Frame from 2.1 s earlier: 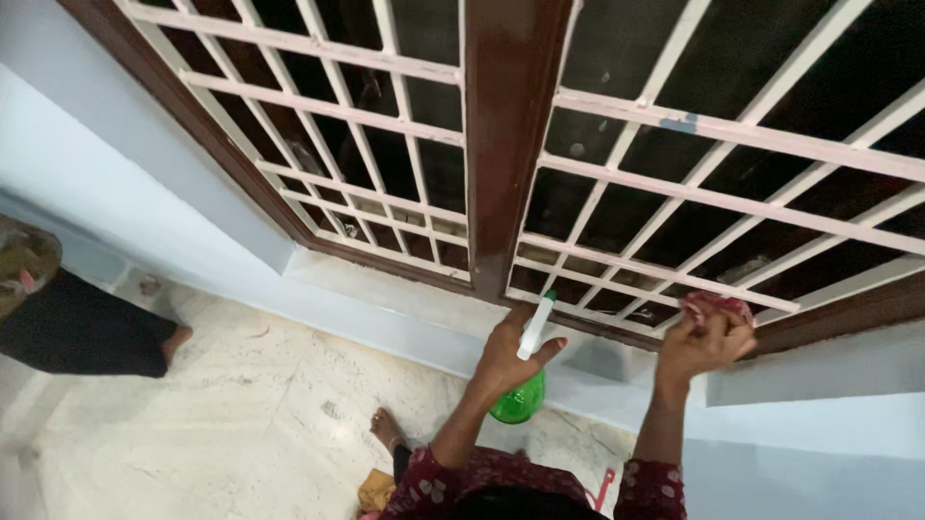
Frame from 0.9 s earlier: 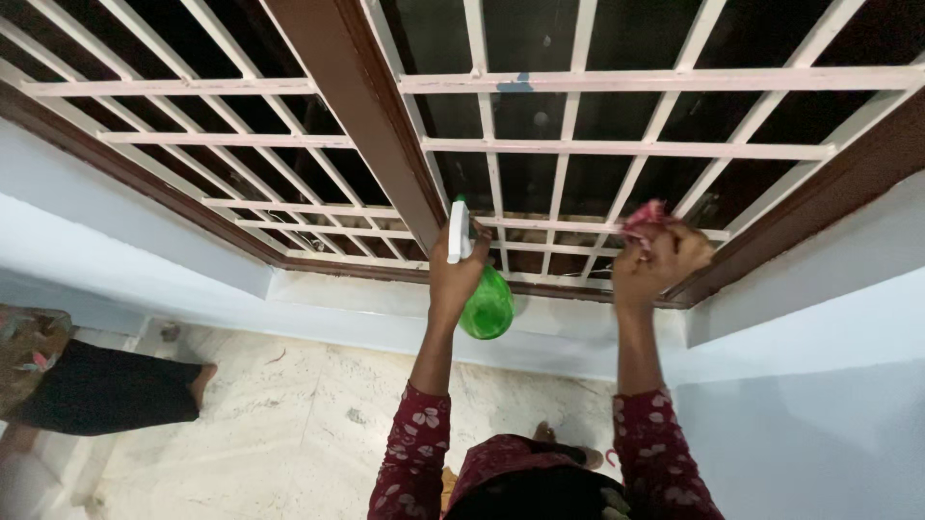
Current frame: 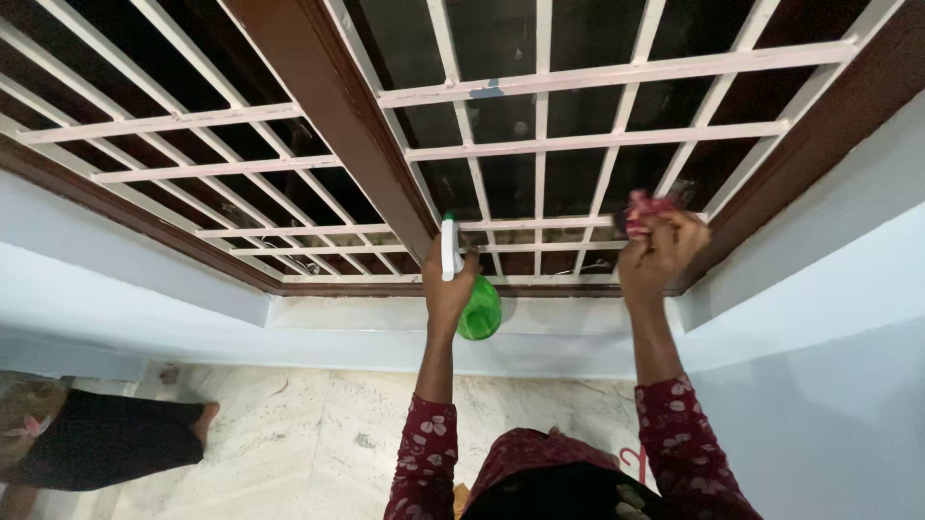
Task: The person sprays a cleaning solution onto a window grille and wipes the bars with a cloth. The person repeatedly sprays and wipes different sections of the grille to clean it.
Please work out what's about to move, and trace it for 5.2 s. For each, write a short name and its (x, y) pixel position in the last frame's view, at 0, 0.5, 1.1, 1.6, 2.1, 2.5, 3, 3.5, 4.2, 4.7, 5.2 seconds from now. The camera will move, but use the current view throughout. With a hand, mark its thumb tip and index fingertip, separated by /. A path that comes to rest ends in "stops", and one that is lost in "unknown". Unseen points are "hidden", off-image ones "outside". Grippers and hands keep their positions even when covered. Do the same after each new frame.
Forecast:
green spray bottle with white trigger: (474, 299) (475, 291) (479, 289) (476, 284) (472, 297) (476, 306) (512, 336) (491, 334) (421, 318) (410, 322) (539, 312)
red patterned cloth: (647, 214) (554, 226) (514, 210) (615, 211) (609, 219) (495, 215) (534, 216) (648, 206) (606, 204) (585, 203) (582, 197)
left hand: (474, 250)/(463, 232) (473, 247)/(465, 239) (472, 242)/(462, 236) (469, 238)/(461, 237) (465, 250)/(459, 244) (475, 252)/(465, 242) (523, 289)/(509, 279) (498, 296)/(483, 280) (423, 291)/(415, 270) (420, 288)/(406, 267) (575, 279)/(563, 239)
right hand: (644, 226)/(634, 221) (544, 237)/(550, 240) (509, 224)/(506, 224) (599, 228)/(597, 226) (610, 242)/(598, 231) (493, 244)/(482, 228) (530, 242)/(526, 230) (640, 233)/(633, 222) (617, 218)/(611, 209) (577, 224)/(572, 211) (543, 235)/(564, 215)

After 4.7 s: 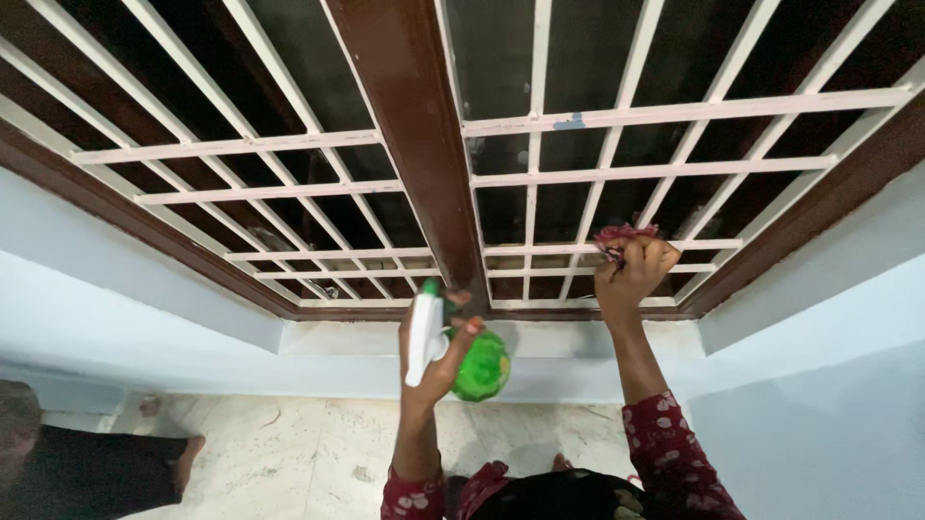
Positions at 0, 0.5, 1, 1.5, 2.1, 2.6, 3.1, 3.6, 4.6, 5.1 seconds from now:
green spray bottle with white trigger: (465, 357) (615, 356) (478, 372) (333, 388) (280, 346) (332, 342) (358, 323) (371, 326) (463, 354) (379, 323)
left hand: (475, 322)/(460, 300) (641, 315)/(627, 275) (459, 305)/(449, 293) (319, 312)/(309, 307) (271, 276)/(267, 274) (340, 267)/(335, 268) (361, 248)/(355, 253) (371, 254)/(367, 252) (460, 296)/(454, 282) (376, 253)/(370, 252)
right hand: (615, 258)/(612, 246) (585, 269)/(604, 250) (609, 262)/(607, 253) (619, 262)/(615, 248) (622, 250)/(616, 255) (615, 242)/(616, 256) (607, 240)/(613, 258) (616, 242)/(616, 257) (617, 253)/(620, 259) (621, 245)/(621, 258)

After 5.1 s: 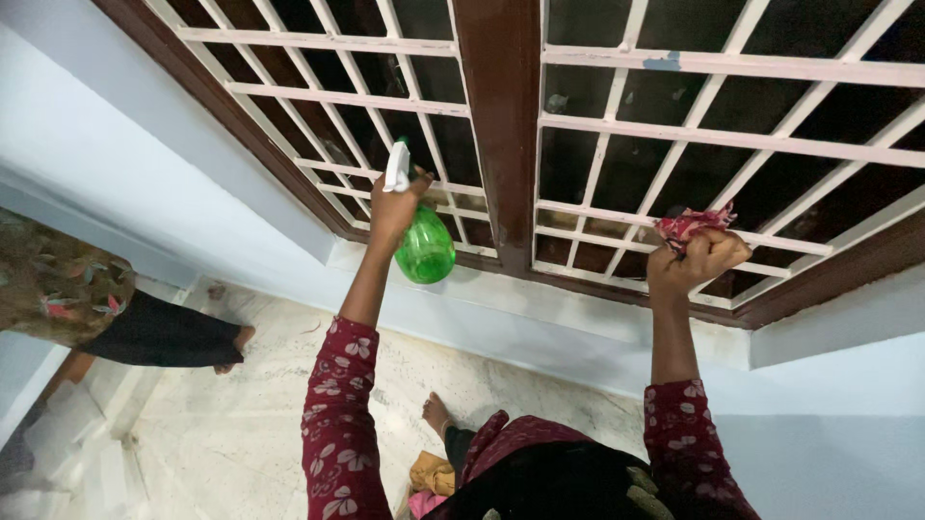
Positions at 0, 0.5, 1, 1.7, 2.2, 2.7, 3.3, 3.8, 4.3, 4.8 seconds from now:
green spray bottle with white trigger: (419, 234) (414, 241) (319, 257) (313, 245) (316, 250) stops
red patterned cloth: (694, 224) (689, 224) (683, 212) (662, 219) (534, 192) (312, 114) (438, 84) (450, 137) (381, 151) (424, 172)
left hand: (430, 178)/(424, 176) (424, 191)/(419, 188) (327, 223)/(319, 223) (336, 222)/(316, 218) (358, 251)/(324, 237) (320, 295)/(281, 280) (301, 124)/(298, 116) (317, 112)/(352, 92) (314, 111)/(339, 100) (320, 104)/(349, 96)
right hand: (684, 224)/(680, 238) (681, 226)/(678, 238) (671, 205)/(677, 215) (646, 219)/(645, 223) (534, 211)/(531, 211) (295, 136)/(291, 135) (430, 105)/(435, 105) (427, 146)/(436, 156) (377, 173)/(371, 165) (428, 179)/(424, 172)

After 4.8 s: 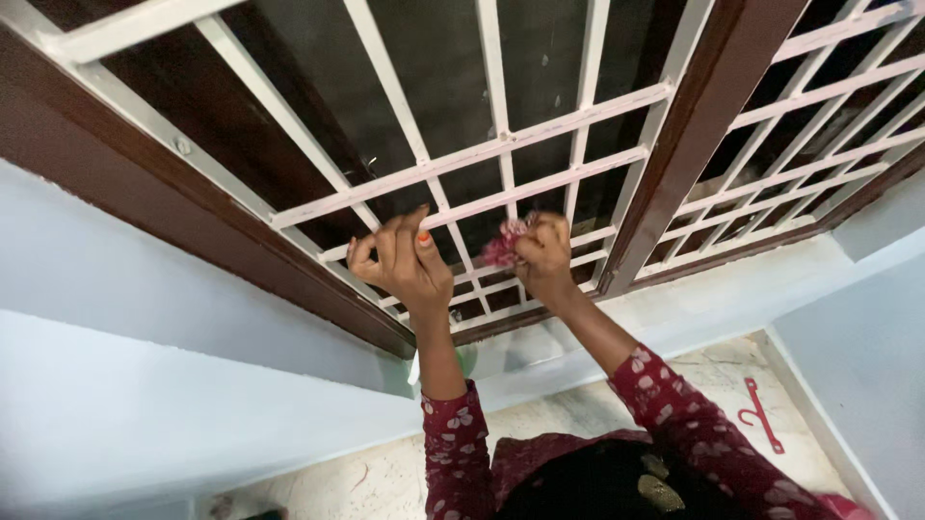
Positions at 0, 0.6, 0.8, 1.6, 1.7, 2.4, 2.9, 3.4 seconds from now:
green spray bottle with white trigger: (460, 364) (460, 364) (460, 364) (460, 364) (460, 364) (460, 364) (460, 364) (448, 384)
red patterned cloth: (506, 244) (532, 243) (678, 165) (918, 62) (779, 105) (895, 94) (744, 173) (717, 202)
left hand: (421, 233)/(425, 212) (387, 227)/(394, 220) (500, 210)/(507, 205) (592, 182)/(546, 167) (593, 182)/(545, 167) (600, 172)/(561, 154) (503, 355)/(477, 358) (454, 375)/(416, 364)
right hand: (511, 249)/(510, 244) (550, 249)/(546, 240) (647, 185)/(669, 165) (917, 65)/(914, 68) (793, 113)/(791, 111) (878, 114)/(884, 98) (747, 184)/(744, 181) (711, 218)/(711, 204)

